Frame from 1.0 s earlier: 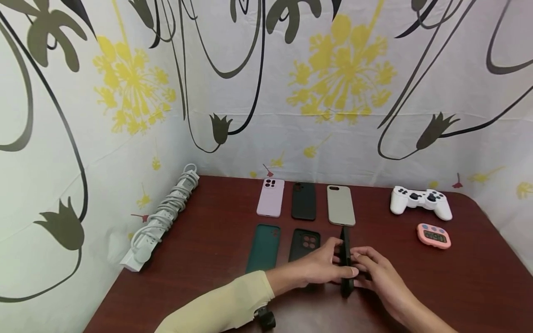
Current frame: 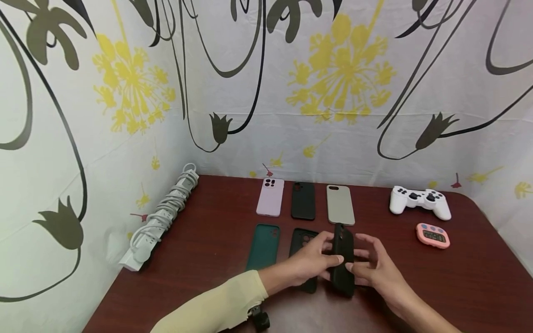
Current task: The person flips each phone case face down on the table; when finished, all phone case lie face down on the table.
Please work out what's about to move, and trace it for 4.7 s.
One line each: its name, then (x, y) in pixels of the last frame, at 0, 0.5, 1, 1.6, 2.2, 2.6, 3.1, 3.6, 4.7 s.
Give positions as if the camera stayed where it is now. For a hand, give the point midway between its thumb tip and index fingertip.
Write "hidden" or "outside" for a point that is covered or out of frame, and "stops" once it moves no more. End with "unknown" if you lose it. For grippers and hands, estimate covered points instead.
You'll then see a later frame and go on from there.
left hand: (346, 248) (344, 250) (343, 247) (342, 246) (343, 246) (344, 249) (347, 251) (314, 240) (303, 258)
right hand: (357, 248) (361, 250) (365, 251) (364, 250) (364, 250) (364, 249) (363, 247) (358, 239) (319, 260)

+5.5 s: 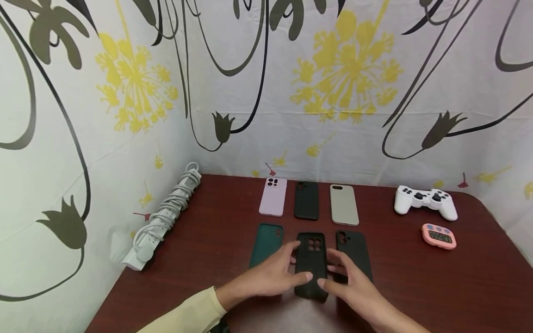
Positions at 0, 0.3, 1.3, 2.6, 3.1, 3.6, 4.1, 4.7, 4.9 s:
dark phone case with printed design: (311, 265) (317, 266) (320, 263) (306, 261) (302, 261) (301, 262) (302, 260) (305, 259) (307, 258)
left hand: (309, 257) (315, 258) (323, 258) (308, 249) (299, 248) stops
right hand: (328, 260) (335, 256) (338, 252) (317, 261) (315, 261) (317, 261) (318, 258) (322, 254) (323, 254)

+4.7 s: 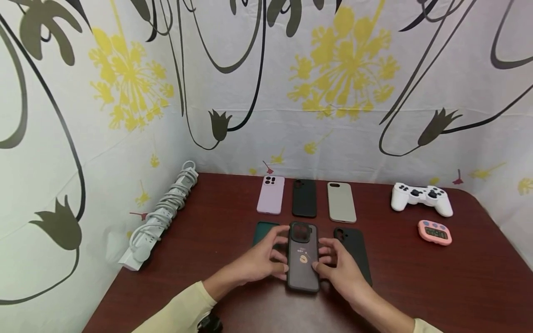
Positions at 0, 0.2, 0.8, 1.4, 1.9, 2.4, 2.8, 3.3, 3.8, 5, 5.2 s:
left hand: (295, 246) (297, 246) (298, 244) (299, 245) (300, 245) (284, 234) (264, 234) (258, 238) (262, 238) (272, 238) (275, 238)
right hand: (320, 251) (321, 252) (321, 253) (321, 256) (318, 258) (307, 251) (293, 247) (280, 250) (277, 252) (282, 241) (284, 239)

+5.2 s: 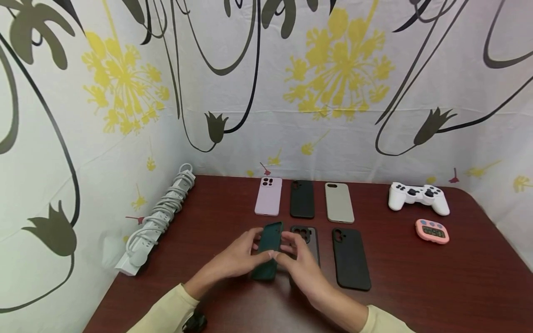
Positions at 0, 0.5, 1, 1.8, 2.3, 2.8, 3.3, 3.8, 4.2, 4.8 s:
dark green phone case: (267, 251) (266, 250) (263, 248) (257, 248) (255, 249) (256, 245) (258, 246) (257, 248) stops
left hand: (272, 239) (274, 240) (271, 239) (264, 237) (256, 237) (252, 234) (253, 238) stops
right hand: (281, 241) (286, 238) (280, 241) (264, 246) (261, 249) (272, 243) (276, 243) (278, 247) (274, 248) (274, 250)

